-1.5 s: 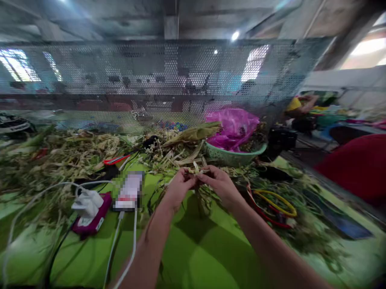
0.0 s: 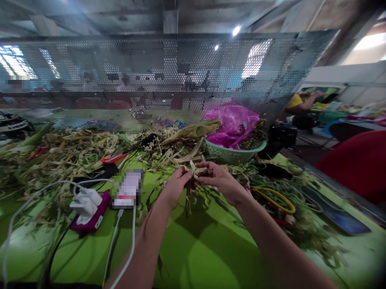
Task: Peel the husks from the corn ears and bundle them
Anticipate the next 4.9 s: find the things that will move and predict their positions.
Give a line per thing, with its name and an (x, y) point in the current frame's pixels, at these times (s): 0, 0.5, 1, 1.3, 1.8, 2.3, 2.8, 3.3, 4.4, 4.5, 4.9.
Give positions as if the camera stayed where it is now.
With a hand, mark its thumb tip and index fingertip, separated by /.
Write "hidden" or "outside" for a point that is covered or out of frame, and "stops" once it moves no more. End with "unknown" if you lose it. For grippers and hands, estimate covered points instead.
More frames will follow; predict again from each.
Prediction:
left hand: (195, 171)/(194, 172) (193, 168)/(191, 175) (192, 168)/(190, 175) (198, 174)/(193, 176) (190, 169)/(189, 173) (197, 173)/(196, 178) (198, 173)/(196, 178) (200, 180)/(197, 176) (195, 173)/(193, 173) (201, 180)/(197, 179) unknown
right hand: (197, 178)/(197, 167) (197, 174)/(199, 176) (199, 170)/(201, 175) (200, 169)/(202, 175) (200, 177)/(192, 172) (200, 168)/(203, 171) (197, 171)/(197, 170) (204, 164)/(207, 167) (192, 184)/(191, 183) (195, 176)/(191, 169) (196, 176)/(192, 176)

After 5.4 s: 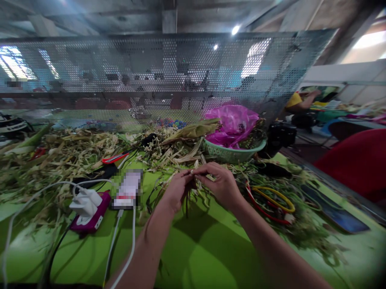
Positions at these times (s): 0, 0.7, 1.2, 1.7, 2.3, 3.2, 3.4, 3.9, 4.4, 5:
knotted bundle of husk strips: (192, 179) (192, 178) (196, 176) (197, 177) (196, 178) (188, 175) (189, 172) (192, 181) (193, 197) (193, 197)
narrow pale husk strip: hidden hidden hidden hidden hidden hidden hidden (184, 172) (185, 175) (179, 163)
left hand: (198, 175)/(198, 173) (193, 173)/(190, 171) (196, 174)/(194, 176) (197, 176)/(197, 175) (189, 168)/(185, 168) (179, 164)/(176, 165) (176, 159)/(173, 162) (193, 188)/(194, 188) (207, 212)/(200, 206) (190, 170)/(191, 172)
right hand: (198, 175)/(194, 175) (200, 178)/(192, 176) (201, 170)/(203, 172) (198, 172)/(199, 173) (196, 172)/(198, 176) (193, 178)/(189, 178) (201, 175)/(196, 173) (197, 184)/(195, 184) (198, 185)/(198, 187) (194, 177)/(197, 179)

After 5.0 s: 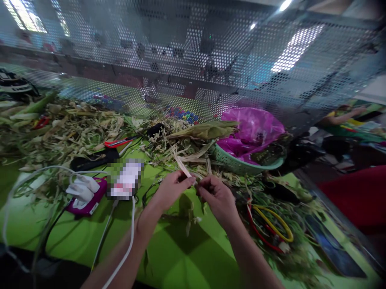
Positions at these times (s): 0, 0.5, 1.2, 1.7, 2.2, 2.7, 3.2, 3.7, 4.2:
narrow pale husk strip: (183, 166) (180, 164) (190, 165) (176, 160) (178, 161) hidden hidden hidden hidden
wide tapered husk piece: hidden hidden hidden hidden hidden (211, 171) (197, 170) stops
left hand: (193, 178)/(194, 178) (192, 175)/(189, 173) (195, 180)/(191, 180) (178, 173)/(178, 166) (189, 176)/(190, 174) (203, 186)/(201, 181) (196, 182)/(198, 184) stops
right hand: (196, 185)/(199, 188) (192, 192)/(190, 185) (195, 185)/(197, 187) (222, 175)/(221, 175) (214, 179)/(214, 181) (218, 175)/(219, 177) (202, 182)/(202, 182) (202, 183)/(200, 183) (202, 185)/(200, 185)

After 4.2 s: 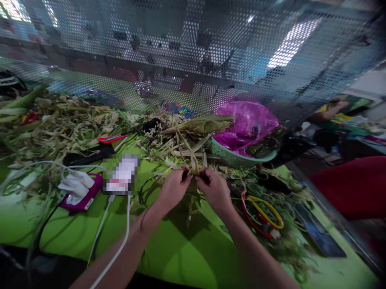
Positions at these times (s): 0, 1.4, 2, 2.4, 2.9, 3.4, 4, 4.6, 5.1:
red and yellow scissors: (261, 214) (261, 214) (261, 214) (256, 212) (266, 211) (241, 207) (224, 203) (222, 202) (231, 201)
wide tapered husk piece: (194, 166) (184, 169) (202, 182) (193, 171) (192, 166) (193, 166) (198, 172) stops
left hand: (192, 176)/(193, 177) (187, 165)/(180, 165) (201, 182)/(202, 180) (191, 172)/(193, 171) (191, 169)/(188, 170) (190, 169)/(188, 171) (199, 175)/(196, 178) (199, 175)/(195, 178) (195, 175)/(196, 176)
right hand: (199, 178)/(197, 178) (199, 174)/(198, 168) (211, 183)/(209, 185) (261, 209)/(256, 200) (267, 216)/(261, 196) (228, 208)/(227, 186) (212, 200)/(210, 185) (212, 200)/(209, 189) (223, 199)/(219, 191)

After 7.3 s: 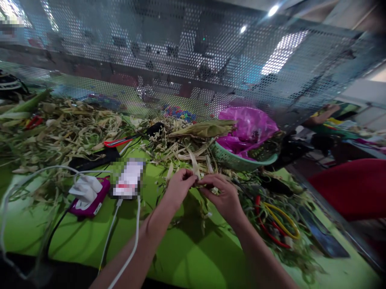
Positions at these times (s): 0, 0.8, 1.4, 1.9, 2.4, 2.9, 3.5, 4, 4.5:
wide tapered husk piece: (195, 168) (200, 167) (203, 173) (202, 173) (202, 170) (198, 170) (203, 170) stops
left hand: (198, 177)/(194, 178) (206, 178)/(198, 178) (210, 180)/(201, 180) (208, 180)/(201, 180) (203, 179)/(200, 185) (202, 179)/(197, 185) (202, 182)/(201, 186) (205, 183)/(204, 185) (203, 182)/(201, 184)
right hand: (201, 186)/(199, 184) (204, 182)/(205, 185) (207, 182)/(210, 180) (207, 181)/(211, 187) (205, 181)/(207, 185) (206, 183)/(205, 181) (206, 182)/(206, 184) (208, 181)/(210, 180) (208, 180)/(209, 185)

